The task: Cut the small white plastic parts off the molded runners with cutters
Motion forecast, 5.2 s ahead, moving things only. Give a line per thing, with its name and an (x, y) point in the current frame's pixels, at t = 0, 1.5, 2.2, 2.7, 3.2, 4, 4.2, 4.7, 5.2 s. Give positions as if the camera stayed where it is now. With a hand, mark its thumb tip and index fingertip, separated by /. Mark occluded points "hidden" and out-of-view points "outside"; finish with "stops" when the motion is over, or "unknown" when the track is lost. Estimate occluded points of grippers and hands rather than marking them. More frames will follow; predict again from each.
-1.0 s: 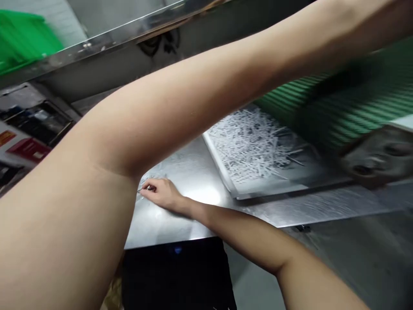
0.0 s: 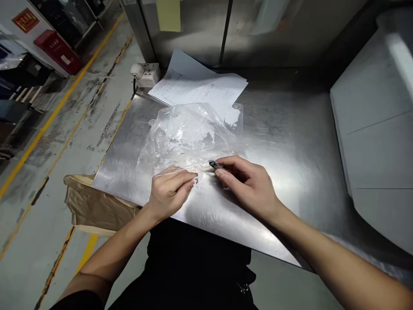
small metal cutters: (216, 165) (210, 174) (209, 177) (208, 181) (208, 176) (211, 172) stops
white plastic runner bunch: (195, 178) (205, 181) (204, 183) (203, 182) (207, 185) (196, 172) (195, 172) (196, 173) (193, 170)
left hand: (196, 179)/(201, 179) (205, 186)/(207, 188) (202, 184)/(205, 187) (202, 183)/(204, 188) (203, 184)/(205, 186) (192, 172)/(195, 181) stops
right hand: (216, 169)/(213, 166) (212, 175)/(207, 175) (212, 181)/(207, 178) (210, 185)/(205, 180) (212, 178)/(206, 177) stops

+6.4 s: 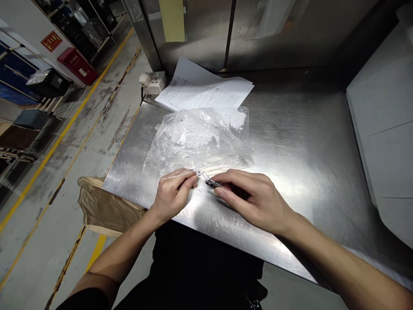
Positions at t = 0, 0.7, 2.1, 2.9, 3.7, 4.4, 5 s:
small metal cutters: (213, 183) (213, 180) (216, 177) (218, 175) (215, 183) (214, 183) (216, 177)
white plastic runner bunch: (197, 175) (197, 175) (210, 186) (210, 184) (207, 185) (206, 184) (214, 187)
left hand: (196, 176)/(199, 184) (198, 176)/(203, 177) (204, 190)/(206, 196) (205, 187)/(206, 194) (205, 187)/(204, 196) (205, 187)/(205, 195) (207, 188)/(209, 190)
right hand: (216, 188)/(208, 184) (216, 183)/(210, 185) (218, 180)/(213, 177) (220, 178)/(217, 177) (217, 188)/(210, 183) (216, 187)/(210, 183) (216, 180)/(213, 180)

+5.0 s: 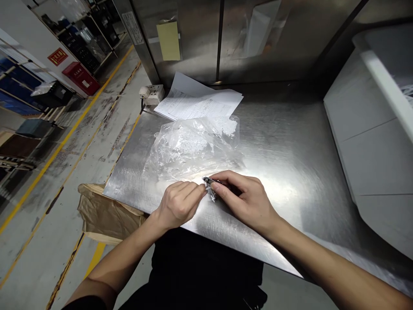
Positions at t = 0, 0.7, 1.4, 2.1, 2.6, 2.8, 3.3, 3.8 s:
white plastic runner bunch: (209, 190) (194, 179) stops
left hand: (203, 191)/(205, 193) (192, 182)/(196, 191) (192, 181)/(194, 192) (192, 179)/(194, 189) (193, 179)/(195, 190) (193, 180)/(194, 191) (194, 181)/(199, 180) (194, 180)/(199, 181)

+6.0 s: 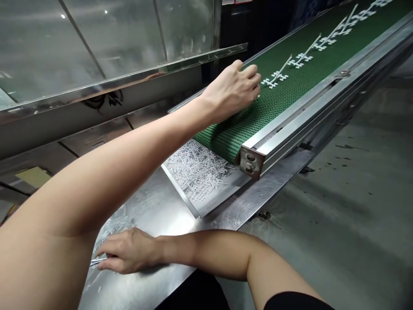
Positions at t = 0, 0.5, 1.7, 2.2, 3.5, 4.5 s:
small metal cutters: (99, 261) (106, 257) (116, 233) (118, 210) (114, 214) (120, 220)
white plastic runner bunch: (258, 90) hidden hidden hidden outside (115, 237)
clear plastic bag of white parts: (116, 226) (116, 226) (103, 238) (106, 213) (102, 220) (102, 220)
left hand: (253, 73)/(239, 91) (105, 144)/(105, 153) (76, 224)/(82, 223) (89, 204)/(92, 205) (10, 277)/(16, 266) (109, 241)/(114, 242)
right hand: (92, 273)/(96, 257) (105, 260)/(100, 259) (113, 238)/(117, 236) (113, 214)/(122, 215) (111, 218)/(114, 217) (118, 223)/(120, 221)

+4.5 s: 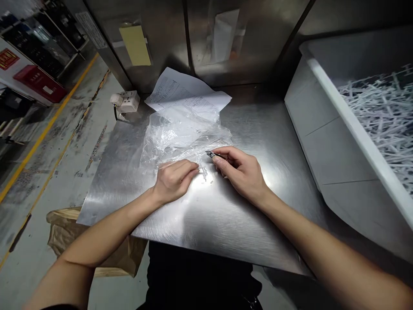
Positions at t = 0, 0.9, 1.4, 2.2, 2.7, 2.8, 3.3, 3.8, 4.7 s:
small metal cutters: (212, 154) (206, 161) (206, 160) (206, 161) stops
white plastic runner bunch: (202, 169) (202, 172) (204, 172) (205, 172) (203, 174) (202, 174) (204, 173) (191, 162) (189, 161)
left hand: (197, 170)/(199, 172) (199, 173)/(200, 177) (198, 173)/(198, 176) (199, 172)/(199, 176) (199, 172)/(201, 174) (199, 172)/(201, 175) (201, 173)/(201, 176) (188, 163)/(189, 173) (188, 164)/(189, 174)
right hand: (212, 158)/(209, 154) (208, 165)/(204, 160) (208, 164)/(205, 160) (208, 162)/(205, 162) (204, 170)/(201, 167) (205, 170)/(201, 166) (206, 167)/(202, 166) (208, 164)/(205, 161) (207, 166)/(204, 164)

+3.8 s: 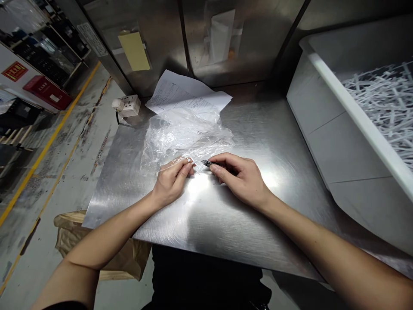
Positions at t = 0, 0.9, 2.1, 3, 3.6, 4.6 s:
white plastic runner bunch: (193, 164) (191, 163) (182, 162) (182, 162) (180, 161) (206, 176)
left hand: (190, 165)/(191, 174) (190, 165)/(191, 176) (189, 164)/(192, 166) (190, 165)/(192, 166) (190, 158)/(188, 163) (198, 177)/(200, 181)

